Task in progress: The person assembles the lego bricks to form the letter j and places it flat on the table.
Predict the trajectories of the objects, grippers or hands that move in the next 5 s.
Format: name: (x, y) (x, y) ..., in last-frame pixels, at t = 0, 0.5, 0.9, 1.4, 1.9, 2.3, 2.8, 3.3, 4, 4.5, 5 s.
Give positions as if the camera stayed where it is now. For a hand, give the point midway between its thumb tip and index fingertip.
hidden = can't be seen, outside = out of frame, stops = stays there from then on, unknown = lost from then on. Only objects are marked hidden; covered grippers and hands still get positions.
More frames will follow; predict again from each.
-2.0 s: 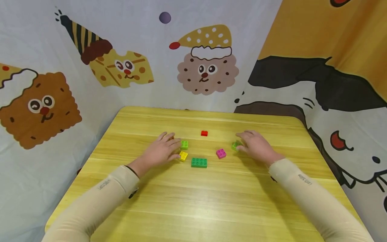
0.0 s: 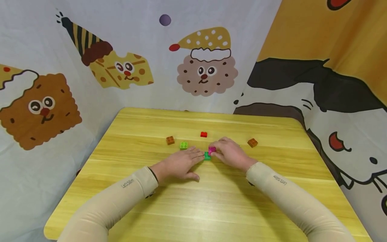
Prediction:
yellow square brick: (183, 156) (183, 156) (183, 156) (183, 156) (187, 156) (198, 153) stops
lime green square brick: (235, 146) (235, 146) (235, 146) hidden hidden hidden hidden hidden (235, 148) (215, 148) (211, 154)
left hand: (203, 168) (203, 168) (204, 168) (195, 159) (190, 158) (202, 155) (200, 158) stops
right hand: (211, 153) (209, 155) (210, 154) (210, 154) (210, 154) (210, 155) (210, 155) (211, 154) (236, 149) (216, 149) (209, 146)

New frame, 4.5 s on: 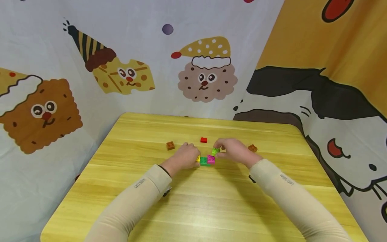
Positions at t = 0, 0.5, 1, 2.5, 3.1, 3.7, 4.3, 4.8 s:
lime green square brick: (215, 152) (211, 158) stops
brown square brick: (253, 148) (253, 148) (253, 148) (253, 148) (253, 148) (250, 146) (220, 147) (214, 152)
left hand: (199, 164) (199, 164) (200, 163) (200, 164) (202, 161) (202, 166) (208, 165) (209, 164)
right hand: (216, 154) (210, 151) (209, 154) (211, 155) (244, 146) (249, 148) (221, 149) (215, 154)

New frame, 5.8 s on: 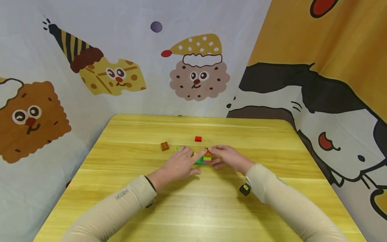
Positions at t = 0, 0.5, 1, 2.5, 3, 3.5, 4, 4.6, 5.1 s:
brown square brick: (164, 146) (164, 146) (164, 146) (178, 141) (200, 144) (206, 149) stops
left hand: (205, 163) (205, 162) (205, 162) (180, 143) (203, 146) (209, 151) stops

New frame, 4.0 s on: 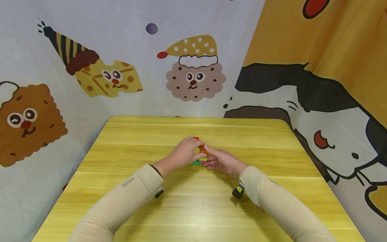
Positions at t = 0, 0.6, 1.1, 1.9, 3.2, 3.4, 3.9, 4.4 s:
lime green square brick: hidden hidden hidden hidden (176, 152) (177, 150) (201, 145) (204, 146)
left hand: (207, 152) (206, 153) (207, 153) (193, 140) (178, 154) (178, 151) (202, 147) (206, 148)

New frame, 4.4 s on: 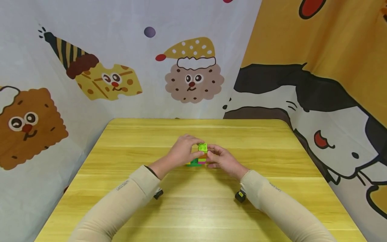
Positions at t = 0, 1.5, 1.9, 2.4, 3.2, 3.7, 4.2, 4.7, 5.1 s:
long dark green brick: (195, 163) (194, 164) (193, 164) (191, 166) (203, 171) (205, 172) (205, 172) (202, 175) (202, 175)
pink square brick: (202, 163) (202, 163) (201, 163) (198, 164) (208, 167) stops
yellow square brick: hidden (188, 163) (187, 163) hidden hidden hidden hidden (195, 169) (193, 170)
lime green square brick: (202, 160) (202, 160) (201, 160) (199, 159) (208, 163) stops
left hand: (205, 149) (204, 151) (202, 148) (193, 166) (205, 174) (211, 173) (210, 174) (203, 167) (185, 161)
right hand: (206, 149) (204, 146) (204, 146) (205, 142) (207, 148) (207, 150) (207, 143) (203, 140) (203, 143)

